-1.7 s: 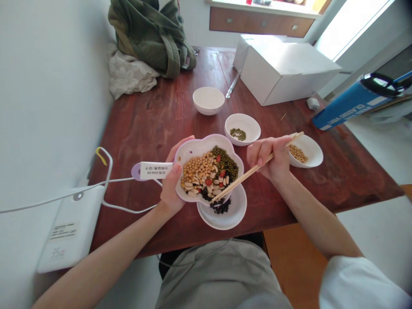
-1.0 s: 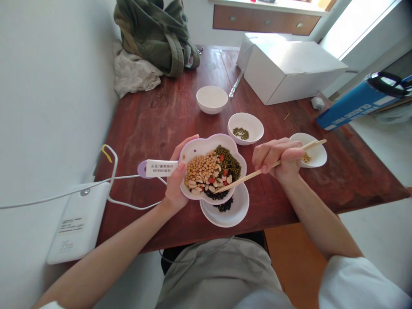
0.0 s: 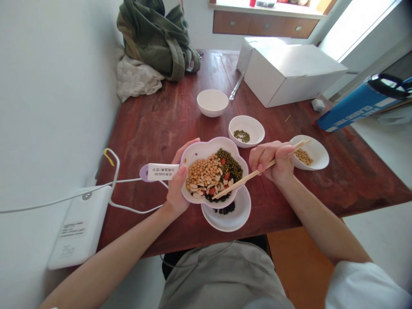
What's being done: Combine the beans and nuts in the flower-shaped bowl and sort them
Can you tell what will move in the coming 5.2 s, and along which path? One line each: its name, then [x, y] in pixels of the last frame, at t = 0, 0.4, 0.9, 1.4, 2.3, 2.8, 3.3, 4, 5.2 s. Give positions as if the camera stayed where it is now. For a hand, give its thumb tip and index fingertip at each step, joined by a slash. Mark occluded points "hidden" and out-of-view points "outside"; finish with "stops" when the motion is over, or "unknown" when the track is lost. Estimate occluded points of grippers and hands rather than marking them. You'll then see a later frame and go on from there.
pair of wooden chopsticks: [260, 170] [268, 171] [275, 173] [276, 171] [276, 174] [269, 170] [265, 169] stops
right hand: [292, 147]/[261, 174] [298, 159]/[264, 179] [294, 168]/[261, 182] [310, 152]/[271, 180] [295, 169]/[263, 187] [291, 148]/[263, 176] [287, 140]/[262, 172] stops

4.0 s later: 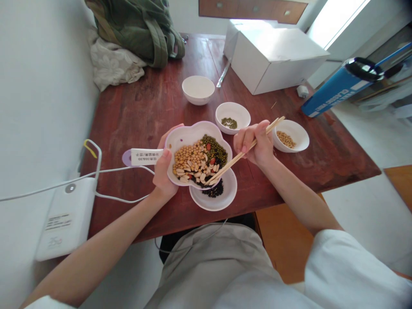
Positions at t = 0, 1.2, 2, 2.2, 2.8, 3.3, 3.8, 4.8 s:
pair of wooden chopsticks: [245, 151] [245, 152] [243, 152] [243, 152] [244, 152] [243, 152] [246, 148] [261, 152]
right hand: [265, 120]/[246, 155] [266, 120]/[247, 154] [267, 122]/[244, 154] [267, 123]/[244, 154] [267, 122]/[244, 153] [262, 121]/[243, 154] [263, 121]/[243, 156] [270, 145]/[245, 164]

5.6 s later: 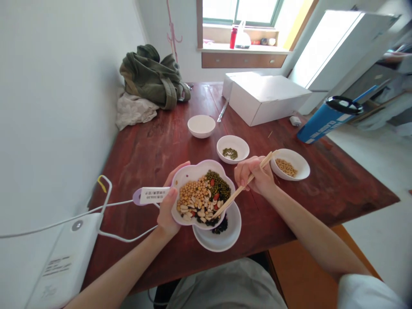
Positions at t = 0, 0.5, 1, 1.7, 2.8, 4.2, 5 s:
flower-shaped bowl of mixed beans and nuts: [202, 194] [203, 191] [200, 185] [191, 173] [188, 170] stops
pair of wooden chopsticks: [243, 186] [242, 185] [241, 187] [236, 190] [228, 195] [223, 201] [227, 190]
left hand: [177, 185]/[188, 168] [176, 181]/[186, 167] [167, 177]/[183, 170] [157, 168]/[173, 166] [164, 167]/[176, 162] [165, 168]/[171, 162] [167, 168]/[173, 167]
right hand: [254, 161]/[243, 188] [255, 150]/[245, 179] [257, 146]/[248, 176] [245, 150]/[240, 180] [231, 164]/[227, 191] [227, 168]/[224, 191] [229, 171]/[223, 195]

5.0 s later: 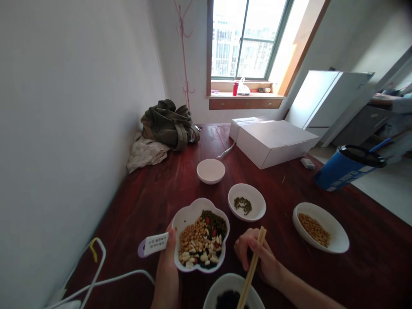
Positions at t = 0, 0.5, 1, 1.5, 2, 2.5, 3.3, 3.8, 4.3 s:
flower-shaped bowl of mixed beans and nuts: [200, 235] [195, 229] [204, 228] [208, 234] [207, 239] [209, 242] stops
pair of wooden chopsticks: [250, 275] [246, 294] [254, 292] [255, 295] [254, 296] [255, 296] [256, 295] [252, 284] outside
left hand: [175, 230]/[182, 223] [176, 228]/[176, 218] [189, 224]/[185, 218] [191, 226]/[192, 225] [183, 229]/[176, 225] [159, 231]/[161, 233] outside/[205, 260] outside/[253, 297] outside/[261, 293]
right hand: [250, 242]/[245, 279] [252, 243]/[248, 280] [257, 242]/[247, 267] [258, 240]/[246, 261] [261, 249]/[239, 256] [264, 244]/[239, 251] [262, 238]/[243, 251] [250, 232]/[252, 262] [254, 291]/[245, 296]

